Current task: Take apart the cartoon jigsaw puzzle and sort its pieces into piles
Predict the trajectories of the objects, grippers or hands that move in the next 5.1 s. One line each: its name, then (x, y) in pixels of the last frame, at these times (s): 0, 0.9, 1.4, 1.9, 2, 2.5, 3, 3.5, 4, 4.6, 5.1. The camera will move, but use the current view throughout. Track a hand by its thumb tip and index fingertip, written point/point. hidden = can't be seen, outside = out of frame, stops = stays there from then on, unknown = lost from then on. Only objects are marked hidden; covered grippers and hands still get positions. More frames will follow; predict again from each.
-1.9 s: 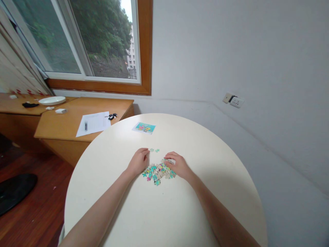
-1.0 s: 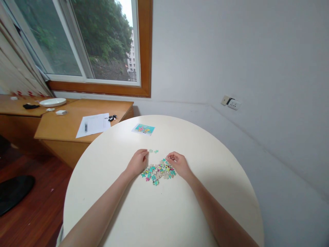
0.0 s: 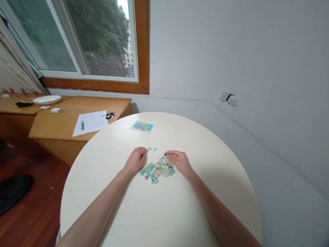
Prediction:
left hand: (143, 154)/(148, 152) (141, 150)/(142, 149) (138, 151)/(142, 151) (140, 152)/(142, 150) (140, 153)/(142, 151) (142, 151)/(141, 152) (137, 153)/(138, 152) (139, 151)/(139, 151) (137, 152)/(137, 153) (140, 149)/(136, 154) (137, 151)/(134, 154)
right hand: (166, 157)/(165, 154) (166, 159)/(163, 159) (166, 159)/(163, 159) (167, 159)/(163, 159) (167, 159)/(163, 159) (167, 159)/(163, 160) (167, 159)/(163, 159) (168, 159)/(163, 159) (166, 157)/(162, 156) (166, 158)/(162, 159) (148, 163)/(144, 165)

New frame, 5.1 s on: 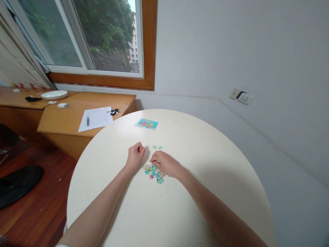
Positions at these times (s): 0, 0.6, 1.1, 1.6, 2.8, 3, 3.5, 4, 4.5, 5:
turquoise patterned puzzle piece: hidden hidden (157, 154) (157, 154) (148, 149) stops
turquoise puzzle piece: hidden hidden hidden hidden hidden hidden (156, 168) (156, 168) (159, 164) (163, 150)
left hand: (142, 149)/(138, 152) (143, 150)/(141, 151) (155, 155)/(155, 152) (155, 156)/(159, 152) (147, 150)/(148, 148) stops
right hand: (153, 162)/(149, 164) (156, 160)/(153, 163) (160, 154)/(155, 152) (157, 156)/(155, 152) (156, 166)/(156, 164) (155, 171)/(155, 165) (156, 172)/(155, 167) (157, 170)/(155, 167) (158, 167)/(157, 165) (162, 151)/(163, 149)

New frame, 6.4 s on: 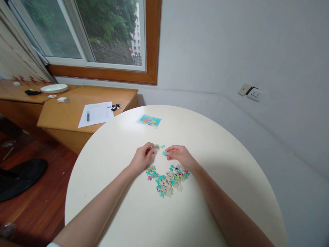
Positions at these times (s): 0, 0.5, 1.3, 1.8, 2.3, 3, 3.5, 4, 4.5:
turquoise patterned puzzle piece: (153, 149) (154, 153) (155, 160) (155, 160) (155, 160) hidden hidden hidden hidden
turquoise puzzle piece: (164, 154) (162, 157) (158, 152) (152, 148) (151, 148) stops
left hand: (153, 151)/(155, 150) (159, 157)/(164, 158) (156, 152)/(158, 153) (150, 149)/(151, 152) (149, 149)/(148, 152) (146, 152)/(149, 151) (146, 152)/(150, 151) (152, 153)/(151, 159) (158, 159)/(152, 164)
right hand: (165, 154)/(165, 152) (161, 158)/(163, 155) (169, 161)/(169, 160) (170, 163)/(171, 163) (172, 157)/(174, 157) (167, 154)/(167, 155) (151, 173)/(148, 175) (159, 167)/(154, 168) (158, 163)/(155, 158)

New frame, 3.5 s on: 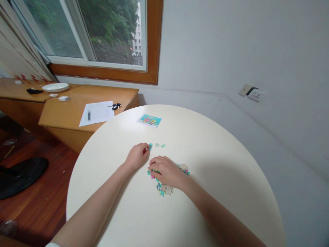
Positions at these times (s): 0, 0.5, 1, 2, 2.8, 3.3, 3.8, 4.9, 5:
left hand: (146, 151)/(150, 150) (152, 152)/(151, 158) (158, 158)/(153, 163) (156, 156)/(159, 156) (156, 160)/(161, 162) (155, 160)/(160, 163) (157, 164)/(160, 167) (157, 163)/(158, 166) (158, 163)/(158, 166)
right hand: (151, 172)/(149, 173) (159, 166)/(154, 166) (159, 162)/(156, 157) (163, 183)/(160, 180) (164, 175)/(164, 172) (161, 176)/(162, 178) (163, 165)/(165, 167) (174, 182)/(173, 178) (175, 180)/(174, 177)

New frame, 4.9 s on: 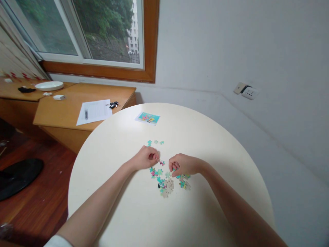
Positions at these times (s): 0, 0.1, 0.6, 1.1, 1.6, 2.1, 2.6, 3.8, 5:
plain turquoise puzzle piece: hidden hidden hidden hidden hidden (160, 178) (160, 178) (159, 180) (171, 152)
left hand: (157, 160)/(157, 162) (157, 160)/(157, 162) (156, 159)/(157, 162) (156, 159)/(157, 162) (156, 159)/(157, 162) (163, 158)/(158, 164) (161, 154)/(154, 160) (153, 141)/(149, 150) (156, 143)/(151, 147)
right hand: (174, 177)/(172, 173) (174, 175)/(173, 172) (164, 185)/(162, 181) (172, 166)/(172, 167) (164, 182)/(163, 180) (165, 170)/(167, 172) (162, 168)/(162, 165) (160, 184)/(159, 180) (173, 152)/(172, 150)

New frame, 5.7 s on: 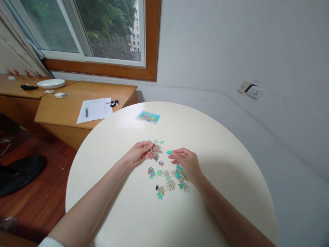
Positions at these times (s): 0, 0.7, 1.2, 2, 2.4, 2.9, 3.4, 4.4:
turquoise and white puzzle piece: (152, 150) (158, 153) (159, 156) stops
left hand: (155, 145)/(155, 147) (158, 154)/(159, 150) (160, 157)/(162, 152) (160, 158)/(162, 153) (160, 158)/(162, 153) (160, 158)/(162, 154) (161, 158)/(162, 154) (161, 158)/(163, 151)

